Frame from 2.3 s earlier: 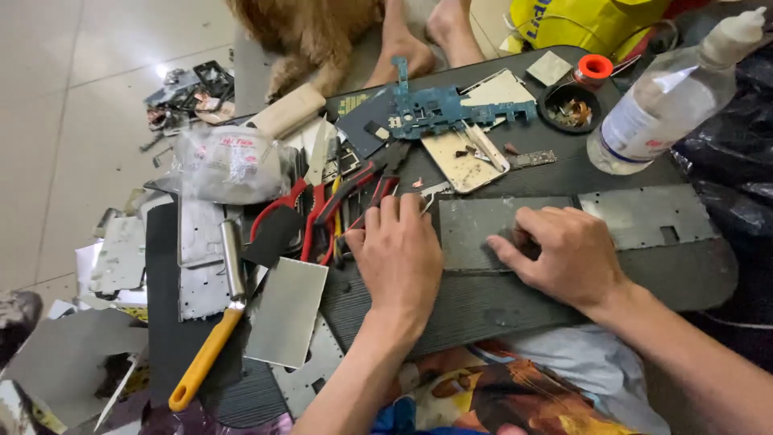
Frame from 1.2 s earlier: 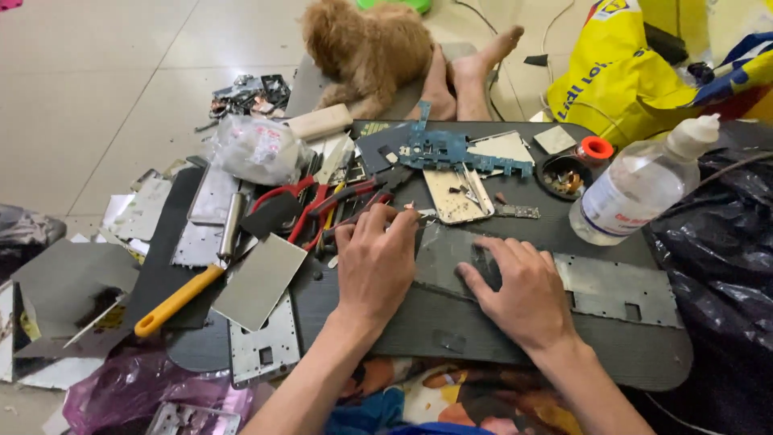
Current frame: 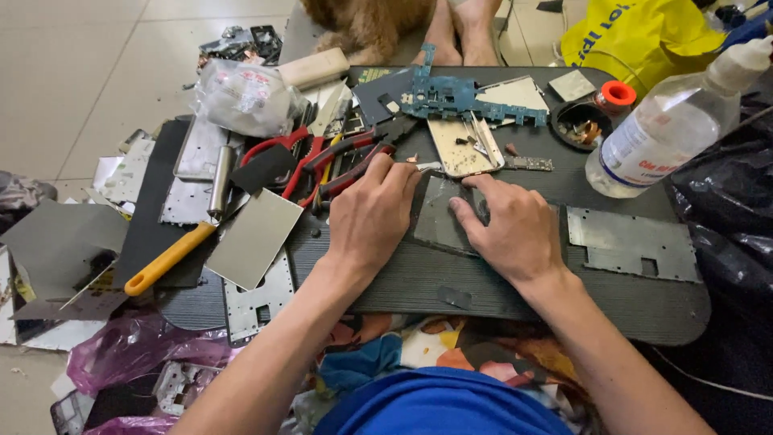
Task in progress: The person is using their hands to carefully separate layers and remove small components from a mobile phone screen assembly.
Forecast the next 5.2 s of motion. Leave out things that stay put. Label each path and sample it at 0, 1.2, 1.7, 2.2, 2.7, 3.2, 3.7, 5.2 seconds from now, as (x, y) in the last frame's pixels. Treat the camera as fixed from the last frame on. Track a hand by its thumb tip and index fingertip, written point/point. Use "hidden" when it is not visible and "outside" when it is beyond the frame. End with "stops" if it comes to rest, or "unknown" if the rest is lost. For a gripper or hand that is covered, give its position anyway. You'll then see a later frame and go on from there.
left hand: (418, 173)/(411, 173) (423, 194)/(411, 198) (420, 196)/(409, 197) (419, 194)/(411, 197) (415, 189)/(407, 190) (423, 194)/(417, 197) (421, 187)/(415, 176) (411, 189)/(405, 187)
right hand: (459, 200)/(470, 185) (451, 204)/(464, 188) (449, 204)/(464, 188) (449, 202)/(462, 187) (449, 201)/(464, 186) (449, 202)/(463, 186) (449, 199)/(442, 181) (439, 211)/(449, 179)

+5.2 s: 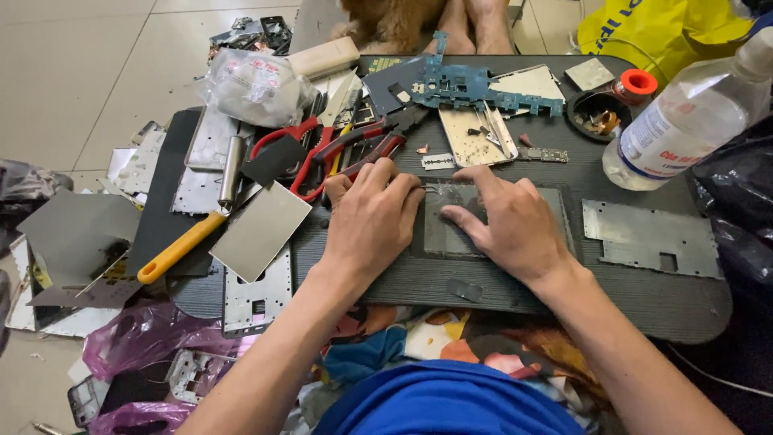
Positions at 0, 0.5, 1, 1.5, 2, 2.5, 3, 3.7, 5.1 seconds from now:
right hand: (449, 210)/(460, 179) (450, 211)/(460, 178) (446, 212)/(460, 178) (446, 205)/(441, 188) (475, 147)/(487, 159) (467, 141)/(463, 134) (474, 134)/(471, 136) (461, 196)/(466, 184) (461, 197)/(467, 184)

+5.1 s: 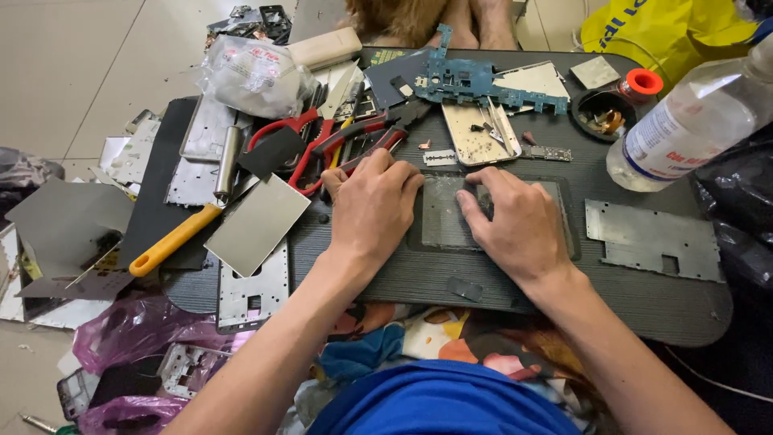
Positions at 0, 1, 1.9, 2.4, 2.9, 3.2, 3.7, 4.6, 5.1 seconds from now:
double-edge razor blade: (440, 157) (440, 157) (440, 157) (447, 154) (444, 164) (442, 171) (439, 183) stops
left hand: (425, 174)/(415, 176) (418, 174)/(410, 184) (438, 160)/(427, 153) (435, 156)/(428, 151) (419, 170)/(418, 169) (427, 175)/(422, 175) (431, 177)/(429, 182) (434, 181)/(427, 179) (425, 194)/(421, 183)

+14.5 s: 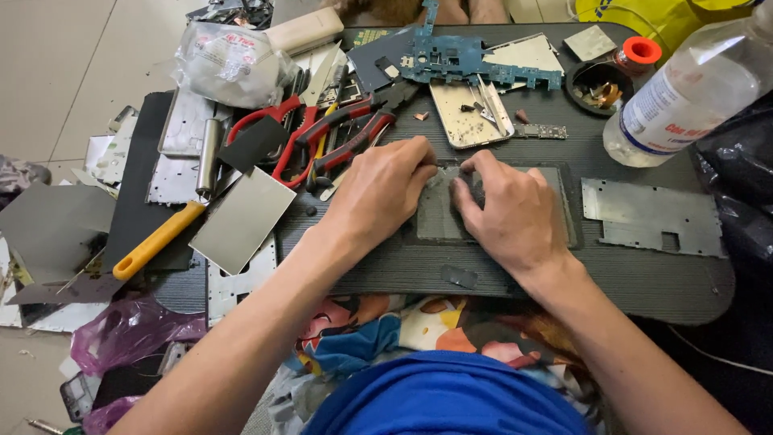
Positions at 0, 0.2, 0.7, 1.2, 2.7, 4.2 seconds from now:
double-edge razor blade: hidden (429, 165) (431, 169) hidden hidden (408, 147)
left hand: (428, 168)/(424, 168) (423, 160)/(419, 163) (425, 166)/(426, 167) (422, 166)/(421, 163) (419, 167)/(421, 173) (382, 173)/(375, 149)
right hand: (460, 179)/(469, 170) (459, 179)/(469, 171) (460, 180)/(469, 170) (461, 182)/(469, 172) (448, 175)/(446, 168) (448, 176)/(437, 169)

